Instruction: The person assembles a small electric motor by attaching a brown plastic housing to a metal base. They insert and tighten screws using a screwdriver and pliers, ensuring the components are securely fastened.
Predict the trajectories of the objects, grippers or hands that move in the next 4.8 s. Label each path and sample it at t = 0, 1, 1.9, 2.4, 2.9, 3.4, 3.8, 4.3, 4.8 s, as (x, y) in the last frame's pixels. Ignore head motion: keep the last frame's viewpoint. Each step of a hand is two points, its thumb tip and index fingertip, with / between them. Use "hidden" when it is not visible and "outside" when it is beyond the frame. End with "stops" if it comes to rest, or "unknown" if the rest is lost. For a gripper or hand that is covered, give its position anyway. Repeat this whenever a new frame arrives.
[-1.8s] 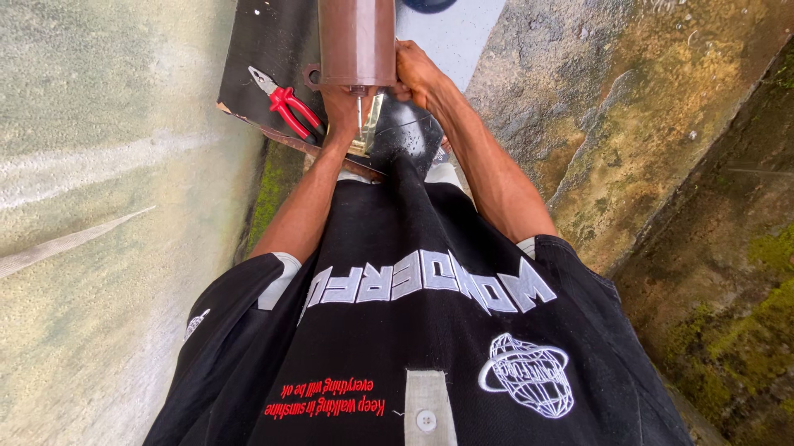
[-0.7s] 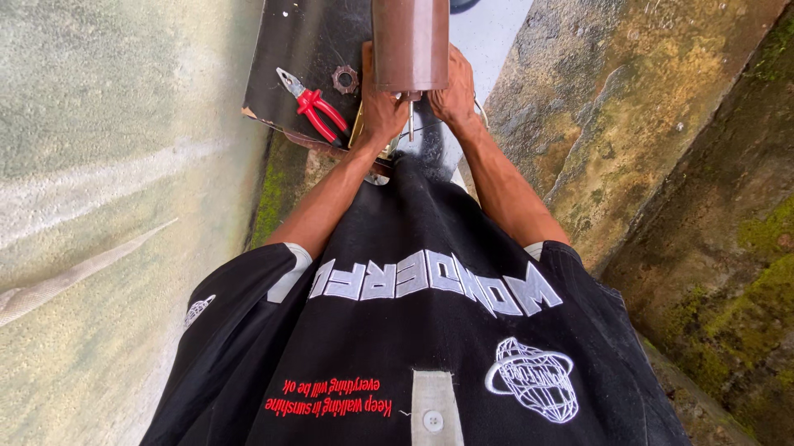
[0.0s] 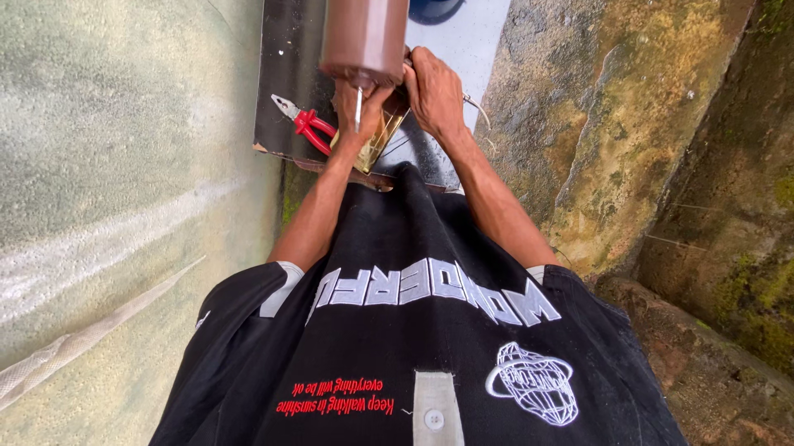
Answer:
brown motor with gold base: (370, 64) (360, 56) (386, 45) (399, 23) (383, 19) (380, 1) outside outside outside
left hand: (393, 85)/(372, 66) (377, 52)/(371, 40) (386, 59)/(378, 33) (406, 11)/outside (406, 13)/(377, 9) (403, 9)/(381, 3) (411, 2)/outside (414, 1)/outside outside
right hand: (405, 61)/(416, 72) (421, 44)/(414, 52) (495, 81)/(489, 80) (420, 161)/(397, 136) (394, 154)/(393, 169) (448, 78)/(462, 67) (474, 5)/(475, 3) (440, 65)/(437, 42) outside

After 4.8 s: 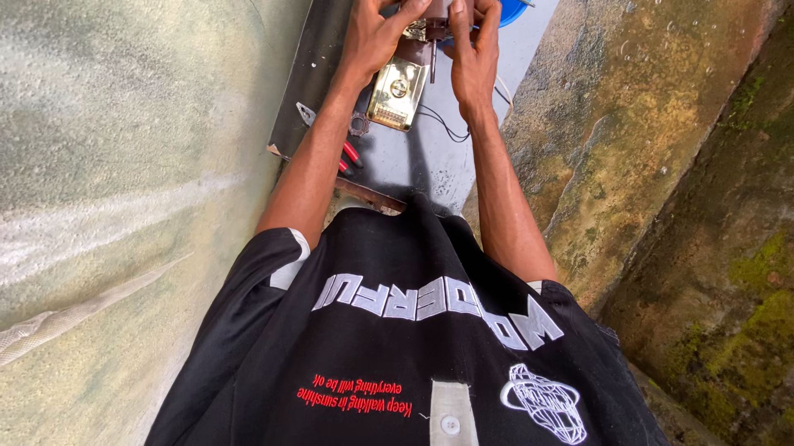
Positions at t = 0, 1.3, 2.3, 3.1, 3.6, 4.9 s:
brown motor with gold base: (416, 37) (446, 19) stops
red-handled pliers: (328, 134) (328, 134) (328, 134) (358, 101) (357, 91) (310, 113)
brown plastic ring nut: (359, 124) (406, 90) (425, 138) (373, 100) (370, 102) (334, 123)
blue plastic bowl: (506, 7) (506, 7) (506, 7) (506, 7) (506, 7) outside
left hand: (422, 6)/outside (392, 96)/(402, 77) (396, 104)/(387, 96) (353, 117)/(348, 78) (354, 80)/(346, 72) (433, 141)/(425, 134)
right hand: (462, 15)/(463, 1) (425, 94)/(412, 84) (406, 148)/(428, 127) (383, 115)/(383, 85) (372, 97)/(376, 88) (486, 27)/(482, 40)

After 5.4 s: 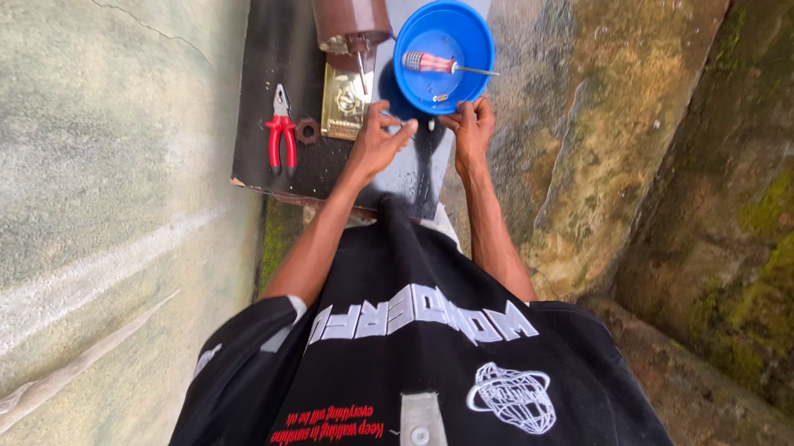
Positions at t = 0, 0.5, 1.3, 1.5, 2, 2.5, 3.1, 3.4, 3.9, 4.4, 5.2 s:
blue plastic bowl: (444, 57) (415, 174) (403, 180) (409, 184) (434, 145) (441, 111) (449, 112) (430, 144) (415, 195) stops
flag-patterned screwdriver: (444, 66) (417, 173) (471, 137) (476, 134) (458, 74) (445, 6) (423, 43) (423, 43) (423, 43) (423, 43) hidden
left hand: (412, 125)/(383, 103) (396, 178)/(374, 143) (394, 167)/(385, 150) (391, 165)/(385, 156) (386, 160)/(382, 153) (374, 170)/(367, 158) (398, 149)/(392, 136) (403, 159)/(393, 141) (404, 175)/(384, 158) (402, 173)/(381, 146) (399, 175)/(379, 151)
right hand: (462, 104)/(462, 111) (436, 179)/(449, 152) (467, 143)/(471, 126) (471, 140)/(477, 131) (457, 84)/(466, 68) (441, 5)/outside (454, 57)/(461, 43) (458, 109)/(462, 103) (423, 165)/(423, 151) (424, 191)/(415, 181) (424, 168)/(414, 167)

